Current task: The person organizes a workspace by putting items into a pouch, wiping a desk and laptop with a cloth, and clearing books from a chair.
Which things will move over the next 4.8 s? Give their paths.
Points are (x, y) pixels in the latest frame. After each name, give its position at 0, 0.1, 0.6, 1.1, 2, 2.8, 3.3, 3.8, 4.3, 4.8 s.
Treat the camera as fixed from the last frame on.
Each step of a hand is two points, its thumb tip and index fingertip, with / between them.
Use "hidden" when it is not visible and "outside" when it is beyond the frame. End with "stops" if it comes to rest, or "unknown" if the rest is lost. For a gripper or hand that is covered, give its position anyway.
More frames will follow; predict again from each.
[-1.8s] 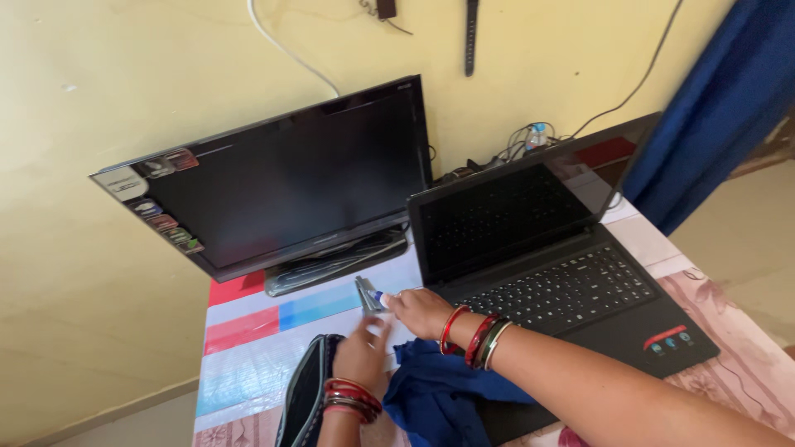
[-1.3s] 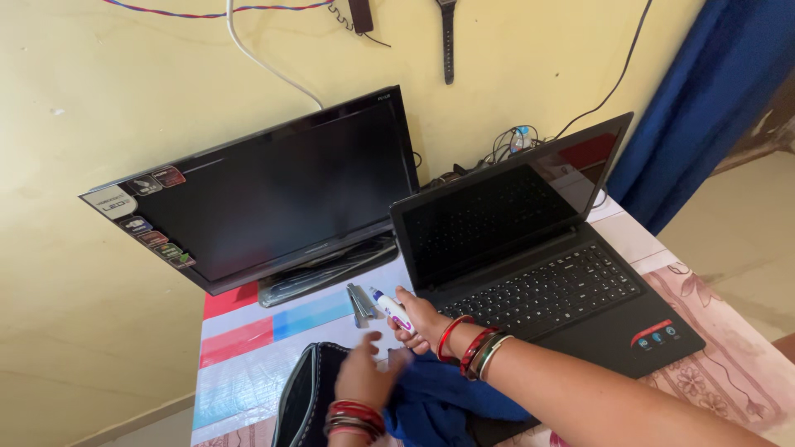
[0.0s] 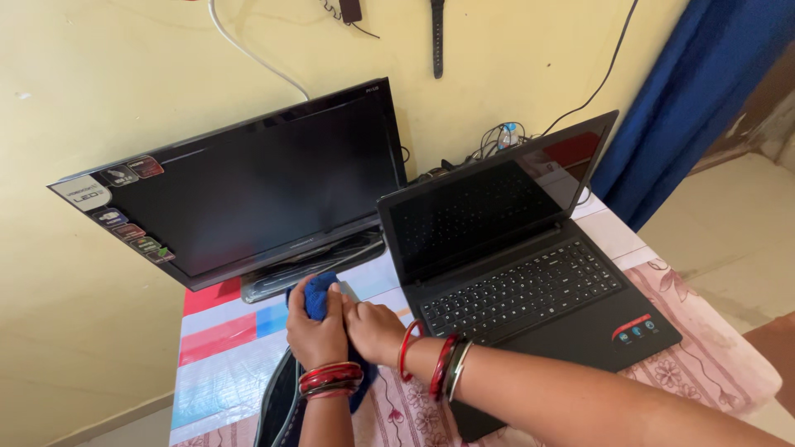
small white glue bottle: hidden hidden hidden (340, 277) (343, 268) (346, 300) (341, 297) (331, 305) (353, 280) (344, 287)
dark blue cloth: (333, 329) (337, 329) (338, 346) (330, 316) (349, 334) (323, 329) (340, 331) (337, 340) (366, 352) (366, 360)
left hand: (334, 290)/(316, 285) (333, 279)/(320, 276) (317, 276)/(322, 279) (363, 314)/(339, 287) (357, 315)/(338, 298) (303, 301)/(295, 284) (320, 293)/(322, 287) (313, 293)/(324, 300) (366, 322)/(350, 329) (369, 335)/(348, 339)
right hand: (342, 292)/(354, 333) (343, 290)/(350, 331) (335, 285)/(351, 334) (361, 258)/(329, 297) (355, 256)/(334, 278) (346, 307)/(336, 289) (348, 307)/(339, 291) (338, 319)/(331, 301) (354, 288)/(357, 274) (349, 293)/(346, 284)

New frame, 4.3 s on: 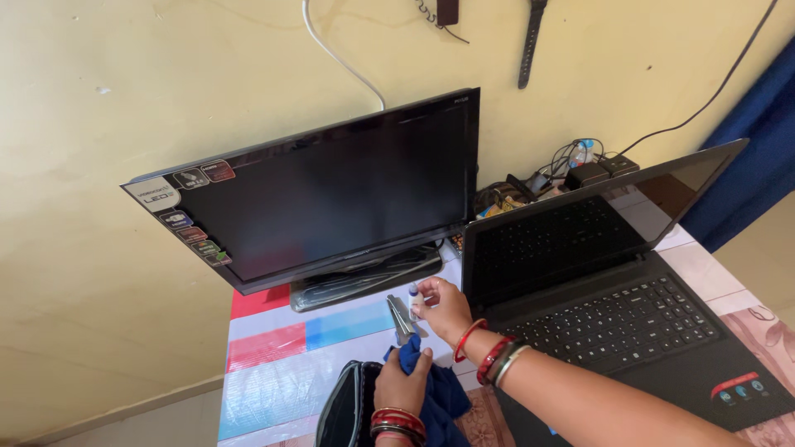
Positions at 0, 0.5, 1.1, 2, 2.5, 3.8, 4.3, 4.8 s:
blue astronaut zip pouch: (348, 407) (348, 407) (348, 407) (362, 416) (365, 422) (370, 410) (370, 408) (373, 401)
small white glue bottle: (417, 302) (401, 304) (409, 303) (420, 319) stops
dark blue cloth: (432, 391) (426, 394) (460, 435) outside stops
left hand: (427, 351)/(406, 353) (429, 365)/(403, 364) (415, 340)/(408, 349) (375, 431)/(369, 415) (361, 436)/(336, 393) (368, 404)/(357, 412) (349, 419)/(360, 412) (379, 419)/(375, 408)
right hand: (414, 308)/(418, 293) (403, 309)/(400, 299) (404, 319)/(428, 285) (383, 424)/(374, 426) (429, 420)/(425, 422) (424, 419)/(413, 425) (426, 422)/(409, 427) (419, 438)/(421, 430)

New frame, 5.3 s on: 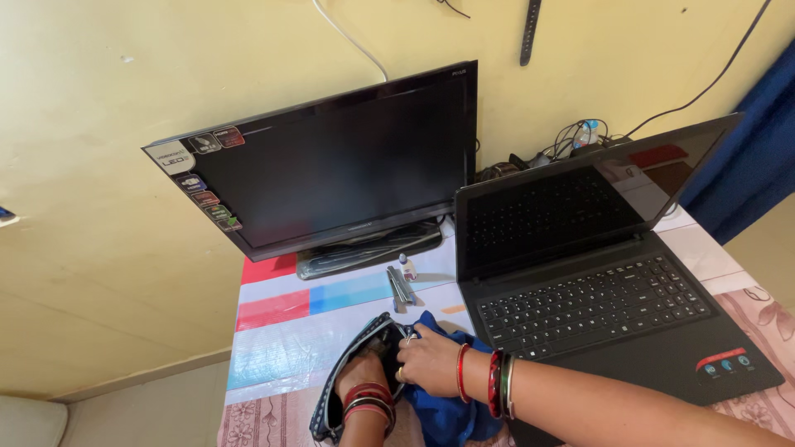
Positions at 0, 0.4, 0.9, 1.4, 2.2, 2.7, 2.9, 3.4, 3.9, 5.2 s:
blue astronaut zip pouch: (366, 360) (367, 362) (369, 354) (363, 376) (362, 354) (332, 367) (342, 372) (357, 371) (352, 368) (370, 367)
green pen-like tool: (367, 342) (355, 334) (352, 336) (348, 337) (397, 284) (438, 295) (423, 292) (430, 287) stops
small roll of clear tape: hidden hidden hidden (352, 387) hidden hidden hidden hidden (345, 381) (354, 291)
left hand: (371, 371)/(371, 372) (360, 351)/(351, 351) (369, 366)/(371, 367) (352, 335)/(355, 342) (357, 317)/(359, 317) (378, 336)/(372, 335) (392, 352)/(384, 353) (372, 399)/(356, 392) (332, 385)/(329, 360) (347, 293)/(338, 292)
right hand: (414, 381)/(411, 383) (405, 365)/(400, 363) (420, 371)/(409, 375) (405, 357)/(385, 350) (426, 297)/(416, 301) (445, 304)/(438, 308) (434, 298)/(430, 304) (373, 346)/(382, 340) (398, 374)/(380, 325) (411, 364)/(392, 319)

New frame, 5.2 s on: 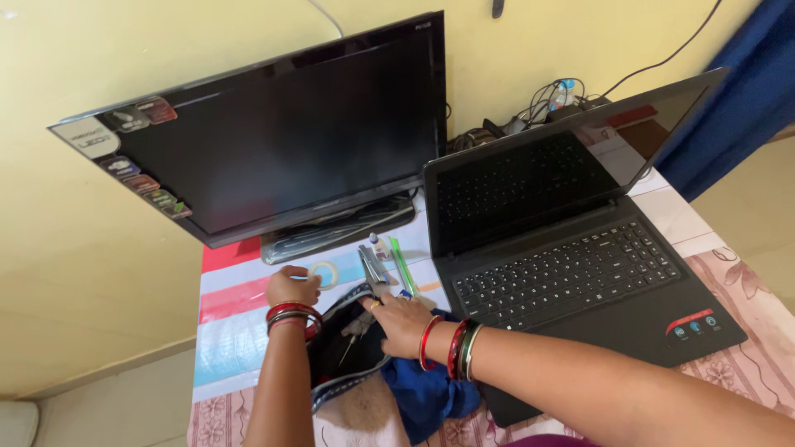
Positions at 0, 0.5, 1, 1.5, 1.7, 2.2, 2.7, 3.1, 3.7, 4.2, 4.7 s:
blue astronaut zip pouch: (345, 350) (350, 348) (349, 335) (350, 338) (350, 338) (338, 349) (346, 344) (333, 324) (316, 331) (317, 334) (321, 314)
small roll of clear tape: (323, 274) (339, 268) stops
left hand: (318, 276)/(308, 276) (311, 261)/(313, 259) (327, 341)/(330, 338) (327, 345)/(332, 345) (326, 341)/(332, 342) (311, 385)/(312, 352) (321, 354)/(320, 334) (306, 342)/(298, 322) (353, 375)/(339, 341) (315, 326)/(313, 329) (325, 293)/(319, 280)
right hand: (387, 342)/(364, 299) (393, 346)/(367, 296) (388, 343)/(362, 296) (390, 347)/(367, 292) (391, 347)/(371, 293) (388, 354)/(366, 304) (384, 353)/(370, 298) (366, 318)/(370, 276) (377, 323)/(371, 281) (360, 367)/(344, 312) (356, 343)/(349, 293)

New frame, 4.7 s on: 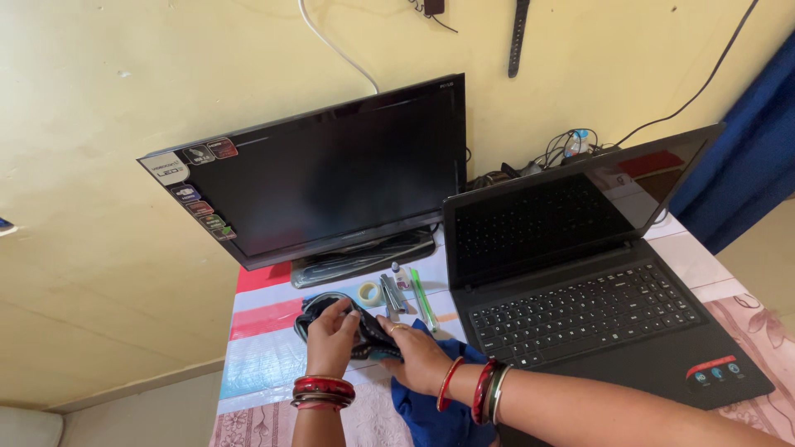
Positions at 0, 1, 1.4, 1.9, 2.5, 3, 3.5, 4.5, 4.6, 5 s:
blue astronaut zip pouch: (352, 332) (338, 326) (334, 326) (365, 331) (374, 329) (366, 326) (352, 319) stops
small roll of clear tape: (370, 293) (370, 293) (370, 293) (361, 296) (353, 299) (367, 318) (356, 310) stops
left hand: (356, 312)/(350, 299) (360, 341)/(355, 339) (357, 345)/(353, 348) (383, 296)/(383, 292) (346, 287)/(339, 287) (364, 319)/(357, 311) (394, 333)/(384, 329) (391, 316)/(383, 317) (390, 319)/(381, 319) (381, 313)/(376, 317)
right hand: (383, 363)/(379, 314) (367, 334)/(378, 342) (372, 338)/(380, 340) (404, 353)/(405, 348) (408, 342)/(411, 339) (399, 338)/(404, 335) (396, 328)/(398, 327) (395, 314)/(399, 305) (394, 314)/(396, 308) (401, 311)/(401, 306)

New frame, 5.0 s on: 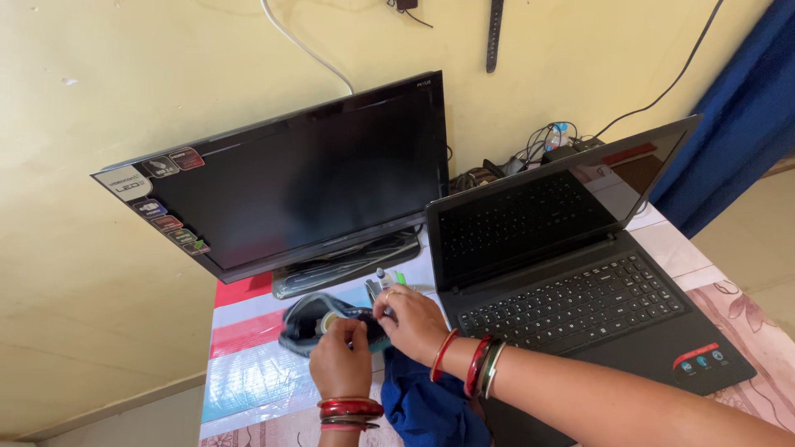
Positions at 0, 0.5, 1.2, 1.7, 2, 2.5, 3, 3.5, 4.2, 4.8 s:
blue astronaut zip pouch: (329, 327) (326, 335) (353, 337) (340, 345) (336, 358) (348, 342) (347, 376) (371, 380) (365, 445) (360, 438)
left hand: (361, 323)/(356, 328) (364, 323)/(356, 327) (322, 324)/(318, 332) (315, 325)/(310, 332) (294, 357)/(301, 355) (292, 334)/(315, 330) (316, 345)/(317, 337) (355, 340)/(329, 337) outside outside
right hand: (381, 321)/(381, 315) (371, 340)/(374, 335) (391, 338)/(405, 326) (349, 344)/(359, 334) (354, 356)/(368, 352) (358, 327)/(370, 324) (350, 353)/(348, 350) (388, 339)/(373, 355) (425, 411)/(406, 412) outside

